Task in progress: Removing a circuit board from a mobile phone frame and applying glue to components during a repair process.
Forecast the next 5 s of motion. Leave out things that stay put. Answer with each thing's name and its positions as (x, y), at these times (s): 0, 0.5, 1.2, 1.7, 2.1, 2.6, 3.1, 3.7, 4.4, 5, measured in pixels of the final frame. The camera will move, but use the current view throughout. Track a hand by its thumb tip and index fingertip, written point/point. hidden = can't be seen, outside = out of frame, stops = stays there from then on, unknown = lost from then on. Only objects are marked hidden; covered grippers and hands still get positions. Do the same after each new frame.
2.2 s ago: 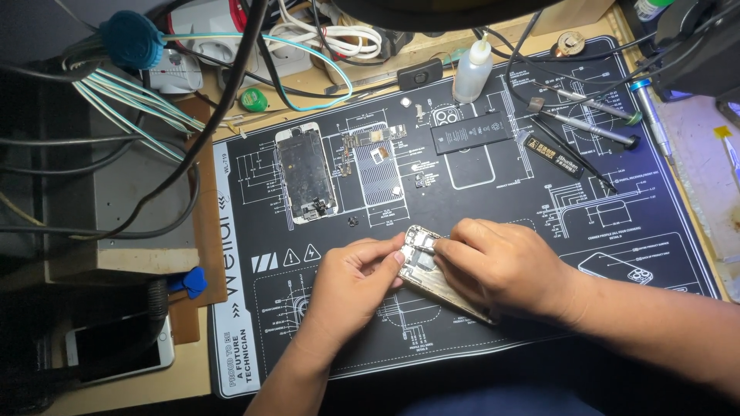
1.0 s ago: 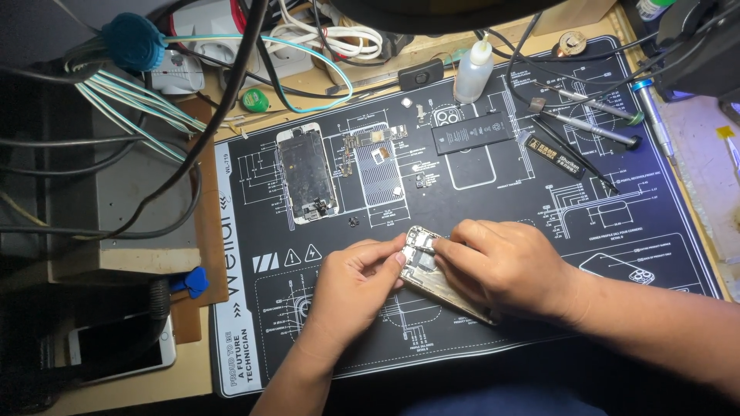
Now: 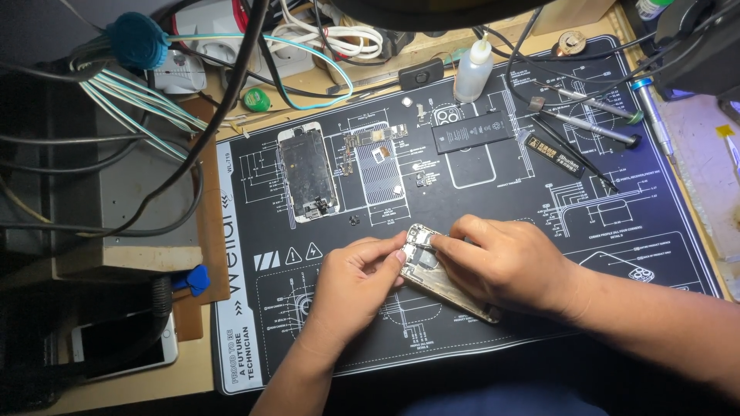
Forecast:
red-capped precision screwdriver: hidden hidden hidden hidden hidden (438, 225) (446, 212) (442, 215) (425, 213) (419, 208)
left hand: (402, 255)/(407, 236) (403, 256)/(406, 237) (402, 254)/(406, 233) (401, 253)/(405, 233) (401, 254)/(404, 235) (403, 256)/(405, 236) (401, 261)/(407, 240) (400, 265)/(406, 244) (382, 254)/(384, 236) (375, 229)/(379, 224)
right hand: (450, 249)/(437, 243) (449, 246)/(439, 246) (455, 251)/(441, 245) (453, 250)/(440, 244) (451, 243)/(439, 238) (457, 230)/(444, 223) (459, 224)/(450, 211) (455, 227)/(446, 214) (442, 220)/(431, 206) (439, 214)/(428, 207)

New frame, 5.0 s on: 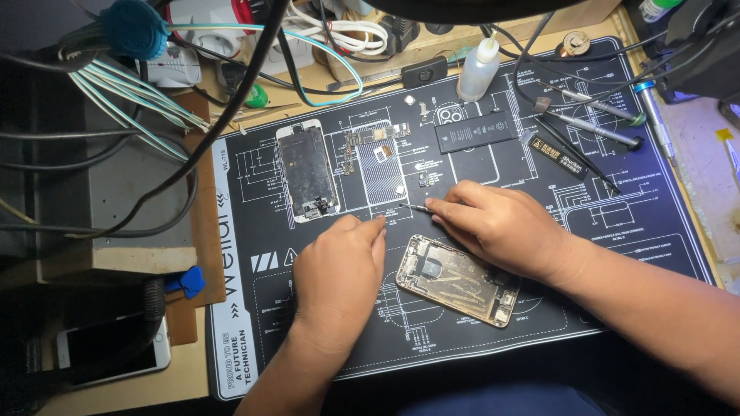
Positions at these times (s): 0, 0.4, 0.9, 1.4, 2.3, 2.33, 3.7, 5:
red-capped precision screwdriver: (421, 208) (419, 208) (419, 207) (417, 207) (426, 205) (427, 205) (464, 236) (439, 243)
left hand: (377, 229)/(380, 224) (382, 224)/(392, 210) (382, 220)/(390, 205) (382, 224)/(395, 203) (385, 219)/(388, 207) (385, 218)/(389, 208) (395, 268)/(400, 264) (397, 259)/(405, 247)
right hand: (442, 214)/(431, 207) (441, 216)/(429, 207) (440, 214)/(431, 205) (438, 215)/(428, 204) (447, 214)/(435, 203) (447, 214)/(435, 203) (449, 247)/(490, 245) (473, 248)/(448, 239)

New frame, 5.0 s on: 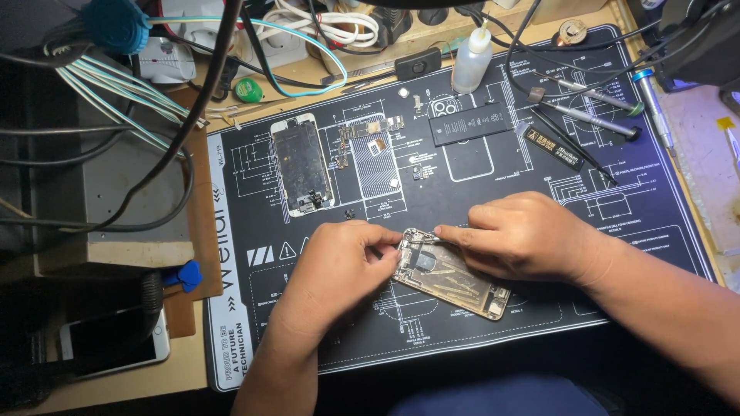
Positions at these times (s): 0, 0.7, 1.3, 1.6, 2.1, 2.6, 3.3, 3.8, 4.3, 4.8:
gold phone frame: (453, 274) (453, 274) (456, 273) (456, 273) (454, 273) (450, 272) (447, 274) (453, 271) (461, 263) (458, 255)
red-capped precision screwdriver: (432, 236) (430, 238) (432, 240) (433, 238) (432, 240) (424, 249) (422, 251) (457, 223) (461, 229) (439, 244)
left hand: (391, 252)/(399, 241) (391, 251)/(401, 239) (397, 247)/(403, 239) (403, 248)/(400, 251) (403, 242)/(396, 247) (390, 254)/(389, 255) (391, 252)/(390, 256) (392, 257)/(391, 256) (408, 272)/(408, 221) (429, 303)/(409, 247)
right hand: (466, 241)/(441, 232) (459, 241)/(435, 233) (459, 240)/(436, 232) (456, 238)/(438, 231) (455, 238)/(438, 230) (455, 251)/(436, 239) (458, 260)/(432, 243) (471, 230)/(460, 221) (484, 238)/(475, 222) (470, 259)/(449, 234)

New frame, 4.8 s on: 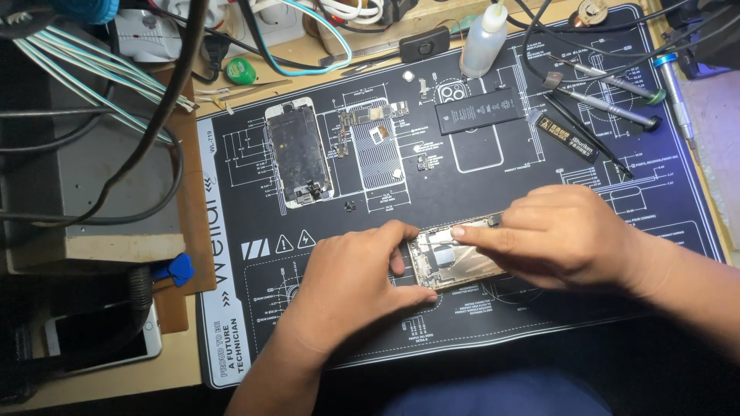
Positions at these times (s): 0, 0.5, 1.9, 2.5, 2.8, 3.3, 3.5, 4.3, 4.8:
red-capped precision screwdriver: (449, 242) (442, 256) (437, 255) (437, 257) (435, 258) (437, 257) (444, 249) (590, 115) (607, 106)
black tweezers: (589, 135) (589, 135) (589, 135) (589, 135) (589, 135) (589, 135) (589, 135) (589, 135) (571, 120)
right hand: (480, 258)/(459, 231) (486, 279)/(456, 248) (480, 265)/(453, 248) (484, 257)/(452, 250) (489, 252)/(451, 252) (494, 252)/(454, 250) (484, 257)/(462, 240) (612, 133)/(606, 109) (593, 130)/(597, 131)

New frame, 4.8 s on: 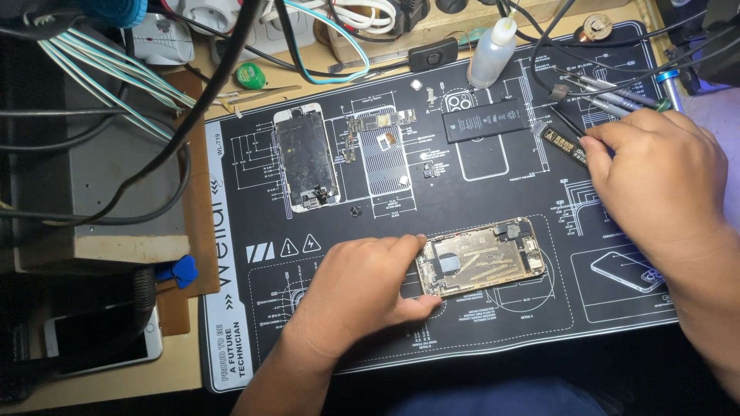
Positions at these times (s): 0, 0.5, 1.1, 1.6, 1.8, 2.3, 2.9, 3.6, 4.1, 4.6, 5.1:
black tweezers: (576, 129) (554, 199) (454, 261) (452, 259) stops
left hand: (436, 302)/(415, 248) (436, 300)/(414, 248) (440, 300)/(408, 262) (440, 299)/(404, 264) (441, 299)/(403, 266) (440, 299)/(405, 265) (439, 298)/(403, 266) (440, 300)/(411, 258) (440, 300)/(411, 258) (437, 307)/(424, 242) (415, 263)/(426, 257)
right hand: (595, 139)/(600, 140) (560, 215)/(557, 206) (463, 262)/(464, 249) (458, 258)/(478, 255) (457, 259)/(475, 254) (459, 261)/(468, 251) (460, 264)/(470, 253) (461, 267)/(458, 247) (461, 265)/(459, 250) (460, 266)/(466, 253) (461, 267)/(458, 248)

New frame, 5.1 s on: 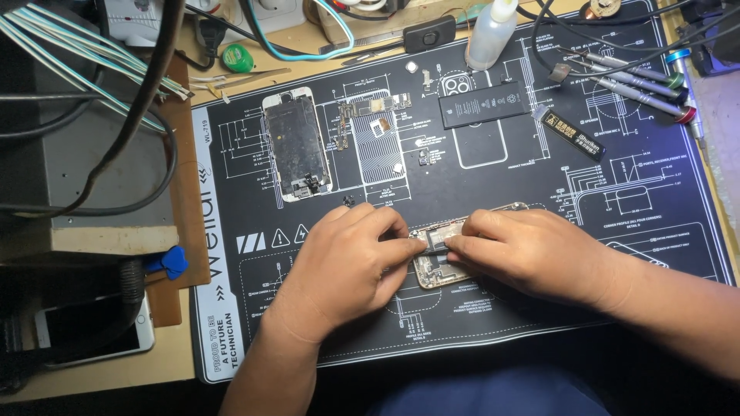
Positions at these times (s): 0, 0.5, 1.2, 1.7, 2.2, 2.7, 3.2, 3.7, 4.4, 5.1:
black tweezers: (442, 252) (441, 251) (480, 216) (491, 191) (495, 190) (493, 188) (494, 187) (520, 168) (531, 165) (513, 154)
tiny metal phone part: (423, 251) (420, 248) (418, 239) (374, 198) (410, 193) (403, 181) stops
left hand: (408, 255)/(420, 250) (411, 250)/(413, 251) (408, 242)/(408, 240) (363, 207)/(368, 204) (404, 194)/(397, 198) (401, 183)/(394, 182) (389, 178)/(391, 171) (356, 162)/(358, 170) (356, 190)/(360, 196) (392, 233)/(387, 232)
right hand: (457, 259)/(453, 240) (457, 261)/(454, 240) (483, 225)/(483, 205) (489, 195)/(489, 187) (490, 194)/(490, 185) (489, 195)/(489, 184) (493, 191)/(492, 181) (523, 169)/(516, 161) (534, 167)/(529, 155) (497, 234)/(494, 195)

